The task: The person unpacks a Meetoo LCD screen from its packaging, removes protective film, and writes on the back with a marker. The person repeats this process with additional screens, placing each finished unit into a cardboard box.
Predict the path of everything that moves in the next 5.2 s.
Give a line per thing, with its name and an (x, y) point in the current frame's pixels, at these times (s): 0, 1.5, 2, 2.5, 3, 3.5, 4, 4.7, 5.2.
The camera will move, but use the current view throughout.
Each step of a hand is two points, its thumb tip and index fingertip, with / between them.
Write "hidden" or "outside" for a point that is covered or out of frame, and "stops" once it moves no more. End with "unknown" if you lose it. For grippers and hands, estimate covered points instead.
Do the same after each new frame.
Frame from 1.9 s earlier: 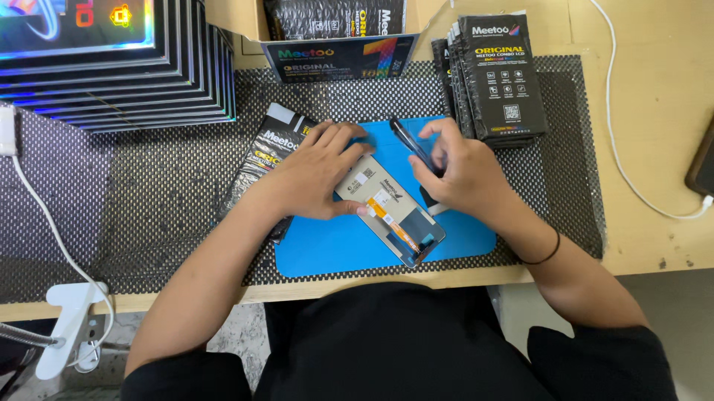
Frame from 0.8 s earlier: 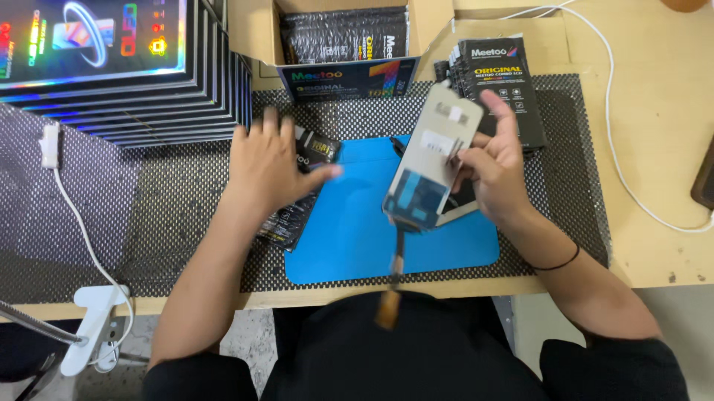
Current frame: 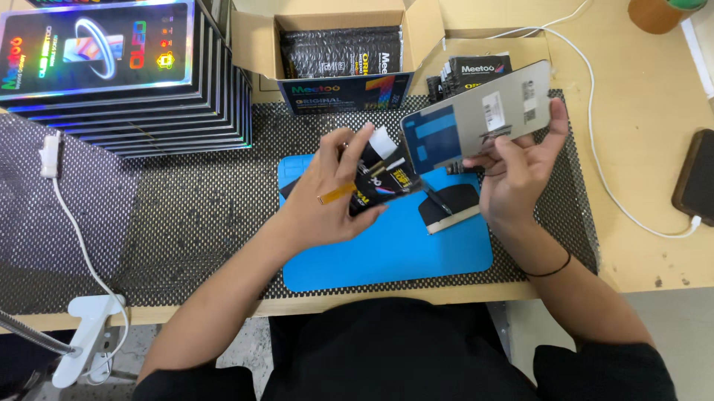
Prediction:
LCD screen with orange flex cable: (477, 118) (478, 125) (425, 183) hidden hidden hidden hidden hidden hidden
black Meetoo bubble pouch: (363, 180) (362, 174) (364, 175) (376, 147) (356, 53) (360, 61) (356, 61) (360, 65) (339, 62)
black Meetoo bubble pouch: (482, 69) (482, 69) (482, 69) (482, 69) (482, 69) (482, 69) (482, 69) (488, 105) (517, 75)
left hand: (378, 211)/(367, 124) (392, 196)/(371, 132) (388, 195)/(386, 138) (360, 152)/(365, 143) (340, 80)/(354, 65) (353, 64)/(346, 57) (374, 63)/(349, 34) (356, 85)/(349, 61) (366, 154)/(358, 143)
right hand: (504, 139)/(559, 101) (495, 152)/(565, 123) (401, 199)/(413, 158) (436, 176)/(445, 143) (431, 180)/(426, 160) (421, 196)/(413, 178) (416, 191)/(407, 177) (491, 113)/(523, 96) (523, 98)/(552, 69)

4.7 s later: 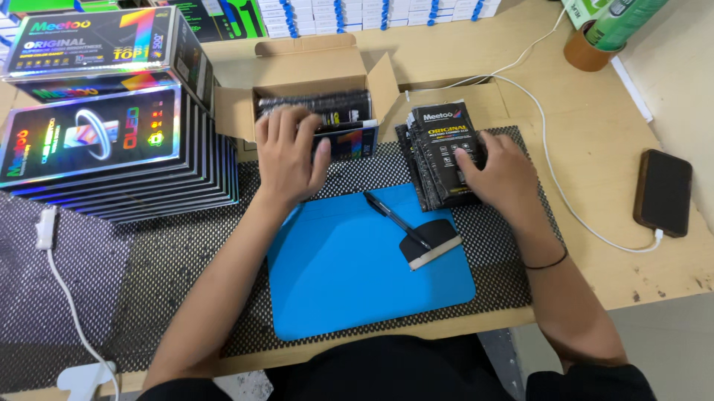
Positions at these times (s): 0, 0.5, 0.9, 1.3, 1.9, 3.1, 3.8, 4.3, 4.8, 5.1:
black Meetoo bubble pouch: (329, 126) (282, 131) stops
black Meetoo bubble pouch: (451, 147) (467, 123) (394, 198) (369, 203) (362, 218) (279, 197) stops
LCD screen with orange flex cable: hidden hidden hidden hidden hidden (397, 218) (374, 198) (328, 162) (340, 160) (348, 166)
clear printed protective film: hidden hidden hidden hidden hidden (397, 218) (373, 223) (401, 224) stops
left hand: (328, 142)/(321, 122) (344, 201)/(337, 191) (403, 301)/(366, 190) (361, 251)/(344, 179) (343, 247)/(369, 200) (392, 280)/(392, 233) (382, 251)/(371, 219) (356, 226)/(327, 189) (355, 236)/(322, 182) (361, 239)/(336, 191)
right hand: (456, 153)/(483, 135) (481, 138)/(501, 113) (386, 235)/(394, 198) (438, 208)/(435, 176) (405, 221)/(398, 223) (425, 181)/(427, 162) (384, 244)/(393, 241) (481, 213)/(468, 212) (475, 190)/(468, 196) (471, 187)/(467, 193)

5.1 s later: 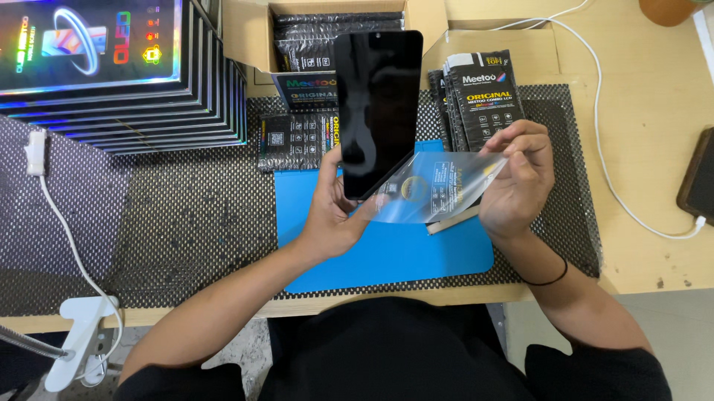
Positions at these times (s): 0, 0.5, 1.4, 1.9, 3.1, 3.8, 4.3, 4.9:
LCD screen with orange flex cable: (377, 114) (383, 116) (376, 114) (371, 111) (379, 116) (346, 98) (403, 148) (407, 209)
clear printed protective film: (435, 187) (431, 187) (424, 182) (423, 178) (418, 183) (367, 233) (430, 177) (416, 180)
left hand: (383, 198)/(360, 141) (387, 194)/(372, 152) (384, 189)/(368, 154) (383, 190)/(366, 153) (386, 190)/(371, 152) (365, 175)/(341, 133) (380, 196)/(390, 154) (357, 198)/(391, 187)
right hand: (518, 152)/(510, 158) (507, 155)/(499, 162) (500, 155)/(491, 162) (500, 153)/(491, 161) (487, 158)/(479, 166) (385, 291)/(398, 299) (497, 158)/(503, 170) (480, 144)/(481, 157)

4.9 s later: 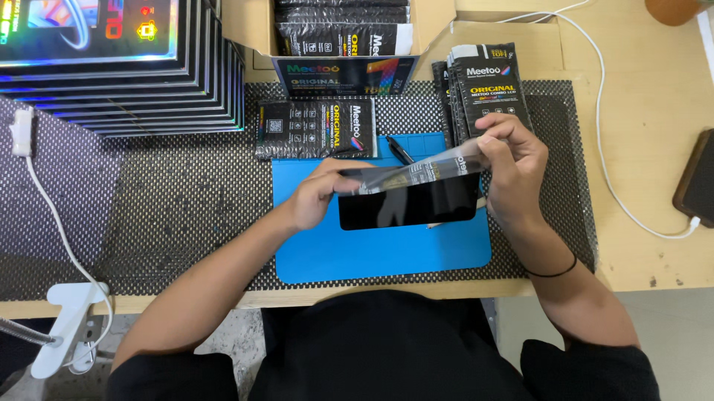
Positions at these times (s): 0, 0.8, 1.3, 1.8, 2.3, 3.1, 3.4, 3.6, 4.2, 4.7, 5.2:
LCD screen with orange flex cable: (408, 200) (398, 207) (393, 206) (398, 205) (398, 205) (411, 169) (410, 152) (403, 128) (402, 104) (406, 107) (405, 111)
clear printed protective film: (417, 172) (403, 179) (399, 179) (399, 178) (400, 176) (413, 166) (424, 156) (422, 145) stops
left hand: (357, 188)/(392, 178) (347, 161)/(379, 177) (340, 152)/(370, 172) (354, 155)/(375, 162) (347, 154)/(368, 157) (367, 163)/(391, 159) (369, 158)/(390, 154) (368, 157)/(387, 140) (372, 171)/(377, 134) (375, 173)/(377, 135) (375, 168)/(381, 142)
right hand: (484, 136)/(484, 150) (488, 163)/(492, 176) (486, 171)/(489, 179) (485, 171)/(489, 181) (487, 169)/(491, 178) (481, 150)/(485, 163) (500, 162)/(502, 169) (506, 154)/(506, 163) (513, 127)/(504, 129) (516, 127)/(508, 128) (522, 141)/(516, 144)

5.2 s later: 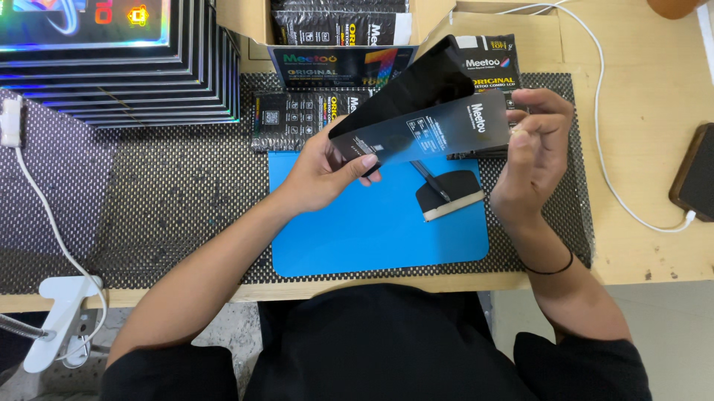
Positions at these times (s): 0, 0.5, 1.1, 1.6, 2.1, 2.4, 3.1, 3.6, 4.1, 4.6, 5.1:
LCD screen with orange flex cable: (404, 102) (404, 110) (407, 120) (398, 109) (407, 117) (410, 126) (431, 138) (417, 161) (416, 161) (430, 160) (399, 131)
clear printed protective film: (422, 133) (420, 127) (409, 119) (400, 108) (408, 116) (409, 126) (431, 138) (417, 161) (416, 161) (430, 160) hidden
left hand: (373, 161)/(379, 134) (378, 167)/(383, 139) (375, 168)/(381, 137) (374, 157)/(380, 127) (371, 152)/(388, 134) (377, 159)/(394, 138) (393, 192)/(399, 153) (398, 189)/(402, 168) (374, 159)/(400, 166) (398, 196)/(416, 165) (368, 168)/(386, 139)
right hand: (522, 133)/(516, 136) (518, 117)/(513, 126) (547, 95)/(534, 98) (397, 192)/(383, 170) (426, 159)/(408, 132) (461, 131)/(461, 86) (458, 143)/(458, 120) (426, 154)/(434, 110) (428, 150)/(430, 115) (435, 153)/(452, 129) (432, 155)/(439, 121)

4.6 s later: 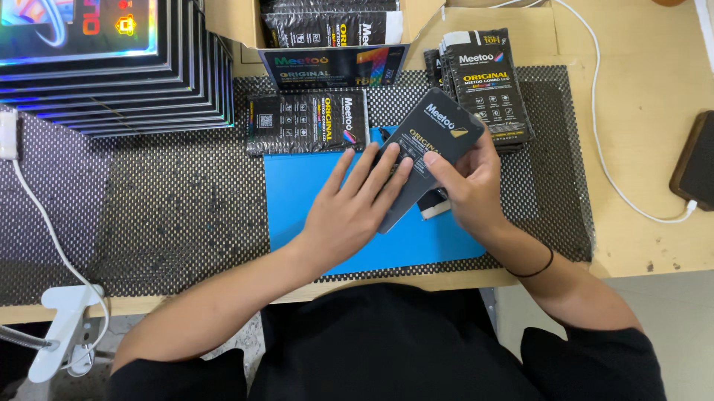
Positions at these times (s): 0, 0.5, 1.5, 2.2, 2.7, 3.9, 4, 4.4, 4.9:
LCD screen with orange flex cable: (424, 158) (392, 130) (412, 123) (409, 115) (417, 110) (441, 100) (452, 92) (499, 68) (464, 77)
left hand: (394, 196)/(410, 164) (362, 168)/(380, 138) (390, 195)/(398, 179) (404, 202)/(418, 208) (392, 198)/(411, 203) (391, 191)/(403, 194) (394, 195)/(406, 200) (400, 207)/(406, 175) (413, 264)/(416, 260)
right hand: (429, 151)/(446, 126) (426, 153)/(433, 118) (414, 173)/(413, 142) (417, 174)/(416, 122) (417, 173)/(423, 121) (422, 172)/(439, 124) (433, 163)/(449, 117) (478, 126)/(498, 84) (451, 136)/(466, 95)

